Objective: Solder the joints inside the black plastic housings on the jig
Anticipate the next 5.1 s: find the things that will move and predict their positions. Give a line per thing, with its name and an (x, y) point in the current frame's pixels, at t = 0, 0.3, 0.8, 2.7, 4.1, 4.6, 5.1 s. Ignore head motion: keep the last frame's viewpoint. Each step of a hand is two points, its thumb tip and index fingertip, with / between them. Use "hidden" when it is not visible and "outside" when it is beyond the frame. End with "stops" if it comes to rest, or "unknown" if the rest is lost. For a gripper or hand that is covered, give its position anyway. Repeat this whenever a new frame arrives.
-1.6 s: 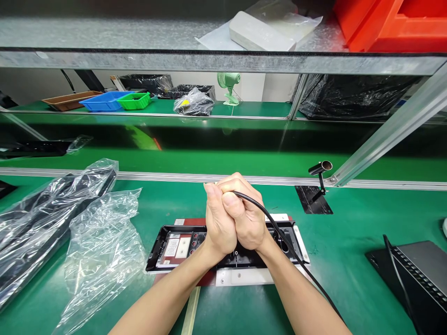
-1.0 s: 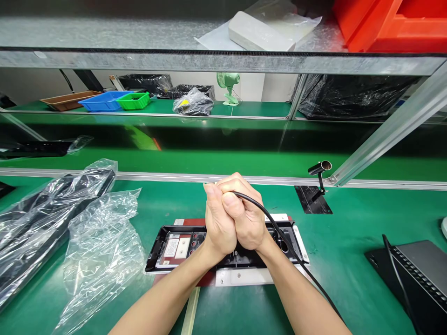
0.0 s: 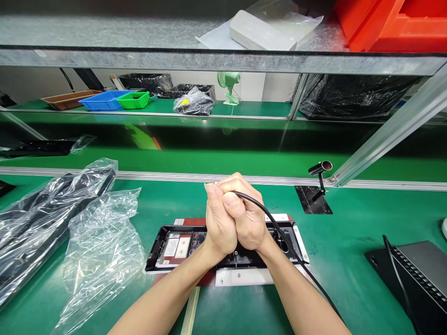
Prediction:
soldering iron with yellow handle: (230, 194) (230, 194) (231, 194) (230, 192) (232, 214) stops
left hand: (216, 185)/(237, 203) (216, 184)/(234, 204) (216, 183)/(235, 204) (215, 186)/(245, 200) (223, 245)/(212, 250) stops
right hand: (225, 196)/(211, 201) (226, 195)/(211, 202) (224, 197)/(213, 202) (226, 196)/(212, 197) (245, 182)/(232, 210) stops

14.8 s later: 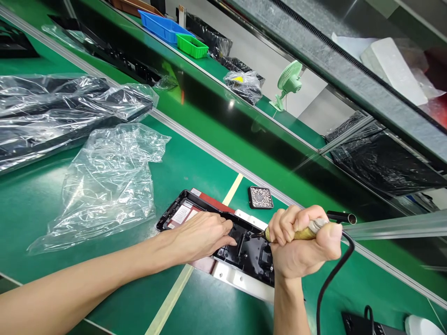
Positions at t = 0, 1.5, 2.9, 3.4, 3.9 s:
soldering iron with yellow handle: (300, 234) (300, 238) hidden outside (377, 230)
right hand: (334, 217)/(300, 230) (324, 224)/(299, 239) unknown

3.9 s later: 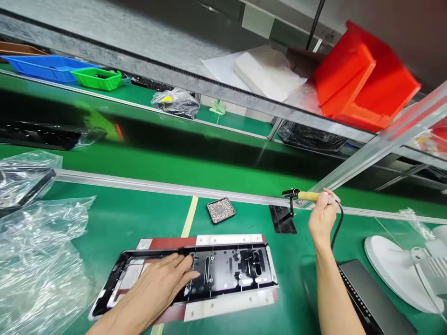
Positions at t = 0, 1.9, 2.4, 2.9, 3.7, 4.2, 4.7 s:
black plastic housing: (192, 275) (232, 247) (234, 236) (228, 230) (222, 153) (228, 159) (228, 159)
clear plastic bag: (38, 265) (214, 165) (220, 162) stops
black plastic housing: (20, 189) (20, 189) (20, 189) (20, 189) (20, 189) outside outside
clear plastic bag: (24, 179) (24, 179) (24, 179) (24, 179) (24, 179) outside outside
left hand: (197, 270)/(186, 275) (206, 179)/(207, 171) (217, 178)/(218, 176) unknown
right hand: (327, 196)/(318, 194) (293, 273)/(287, 272) (288, 265)/(284, 263) (284, 260)/(280, 260) (220, 162)/(221, 164) (240, 188)/(239, 186) (268, 248)/(260, 231)

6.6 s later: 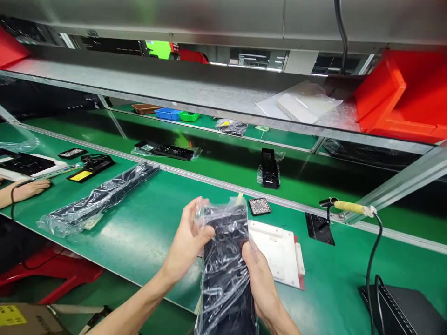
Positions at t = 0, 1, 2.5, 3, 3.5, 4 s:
black plastic housing: (226, 279) (220, 224) (226, 238) (227, 253) (223, 268) (282, 258)
clear plastic bag: (225, 268) (199, 213) (209, 233) (210, 242) (189, 223) (129, 229)
left hand: (217, 228)/(208, 201) (193, 201)/(194, 198) (211, 215)/(210, 208) (211, 212)/(212, 210) (172, 178)/(185, 184) (148, 179)/(134, 177)
right hand: (244, 241)/(235, 227) (265, 263)/(262, 256) (245, 272)/(234, 264) (239, 289)/(231, 273) (243, 289)/(231, 287) (287, 262)/(282, 252)

